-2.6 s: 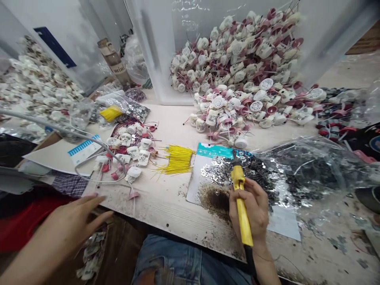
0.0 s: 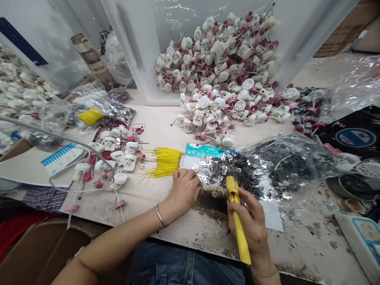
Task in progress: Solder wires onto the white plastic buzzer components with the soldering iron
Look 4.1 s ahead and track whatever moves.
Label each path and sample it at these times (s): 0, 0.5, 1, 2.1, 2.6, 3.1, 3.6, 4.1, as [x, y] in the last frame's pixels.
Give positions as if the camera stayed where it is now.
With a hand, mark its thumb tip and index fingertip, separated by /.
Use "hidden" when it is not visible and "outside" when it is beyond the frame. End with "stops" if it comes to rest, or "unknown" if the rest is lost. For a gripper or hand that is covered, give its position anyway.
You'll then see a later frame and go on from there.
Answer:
yellow soldering iron: [236, 209] [223, 205] [199, 189] [250, 217] [271, 228] [263, 226] [270, 228] [279, 234]
white buzzer with pink cap and wires: [227, 142] [227, 142] [227, 142] hidden [217, 117] [186, 209] [186, 206] [186, 206]
left hand: [200, 187]/[200, 189] [195, 185]/[195, 183] [189, 181]/[190, 185] [238, 142]/[229, 139] [217, 121]/[215, 113] [201, 202]/[196, 200] [219, 143]/[220, 148] [225, 168]/[235, 168]
right hand: [233, 209]/[227, 204] [218, 202]/[213, 200] [200, 191]/[190, 186] [239, 214]/[242, 225] [258, 226]/[264, 245] [253, 224]/[258, 240] [257, 228]/[263, 243] [264, 234]/[273, 253]

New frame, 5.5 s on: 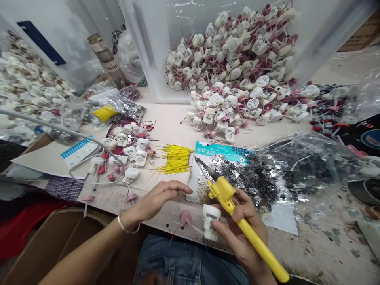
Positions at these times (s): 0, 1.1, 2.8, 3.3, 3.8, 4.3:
yellow soldering iron: [234, 209] [216, 207] hidden hidden [245, 230] [221, 214]
white buzzer with pink cap and wires: [210, 222] [203, 208] [206, 205] [208, 205] [206, 208] [203, 211]
left hand: [180, 194]/[192, 197] [179, 224]/[187, 227] [197, 212]/[197, 220] [197, 213]/[198, 221] [186, 200]/[183, 208] [197, 189]/[198, 192]
right hand: [215, 219]/[232, 224] [206, 207]/[209, 212] unknown

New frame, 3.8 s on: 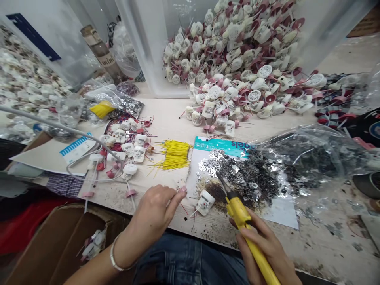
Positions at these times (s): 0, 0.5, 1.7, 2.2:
yellow soldering iron: [244, 225] [220, 209] [233, 225] [229, 221]
white buzzer with pink cap and wires: [205, 203] [202, 206] [199, 209] [199, 209]
left hand: [185, 195]/[181, 203] [196, 185]/[197, 187] [193, 181]/[194, 187] [194, 181]/[195, 187]
right hand: [239, 238]/[236, 233] [213, 211]/[214, 220] [238, 239]/[234, 222] [237, 238]/[230, 219]

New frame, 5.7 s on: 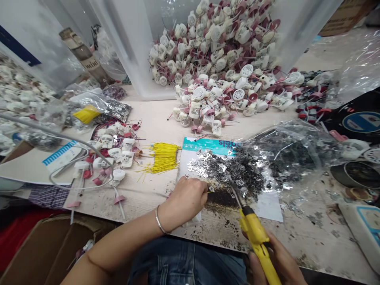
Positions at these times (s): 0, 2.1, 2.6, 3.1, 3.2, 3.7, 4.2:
yellow soldering iron: hidden hidden hidden hidden [219, 220] [210, 215] [205, 207]
white buzzer with pink cap and wires: [197, 214] [191, 199] [191, 200] [191, 200] [191, 201] [185, 209] hidden
left hand: [205, 194]/[203, 201] [182, 205]/[184, 211] [182, 205]/[183, 214] [182, 206]/[183, 214] [182, 206]/[183, 214] [184, 224]/[186, 191] unknown

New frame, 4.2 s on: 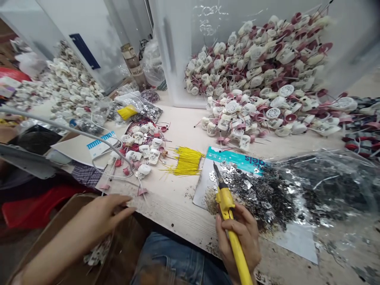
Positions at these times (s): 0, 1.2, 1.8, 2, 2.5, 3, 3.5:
yellow soldering iron: [229, 219] [253, 221] [287, 241] [289, 239] [234, 218] [235, 223] [241, 229]
white buzzer with pink cap and wires: [245, 142] [245, 142] [245, 142] [246, 171] [215, 210] [219, 215] [221, 213]
right hand: [219, 219]/[221, 226] [244, 224]/[247, 234] [267, 238]/[274, 253] [267, 234]/[278, 252] [226, 216]/[228, 223] [228, 219]/[228, 225] [230, 225]/[233, 231]

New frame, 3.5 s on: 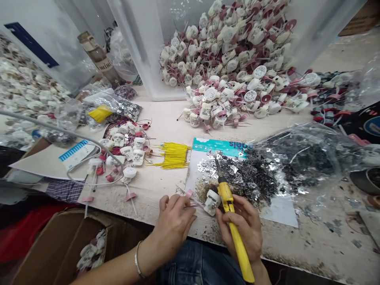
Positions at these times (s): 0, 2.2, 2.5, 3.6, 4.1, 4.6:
yellow soldering iron: [230, 214] [261, 240] [225, 209] [233, 233] [232, 234] [243, 231]
white buzzer with pink cap and wires: [211, 202] [213, 201] [209, 203] [204, 211] stops
left hand: [189, 212]/[194, 213] [208, 209]/[206, 208] [203, 206]/[202, 211] [198, 192]/[198, 196] stops
right hand: [220, 212]/[223, 217] [255, 253]/[261, 234] [221, 210]/[221, 216] [242, 250]/[234, 232] [241, 250]/[233, 234] [244, 243]/[242, 228]

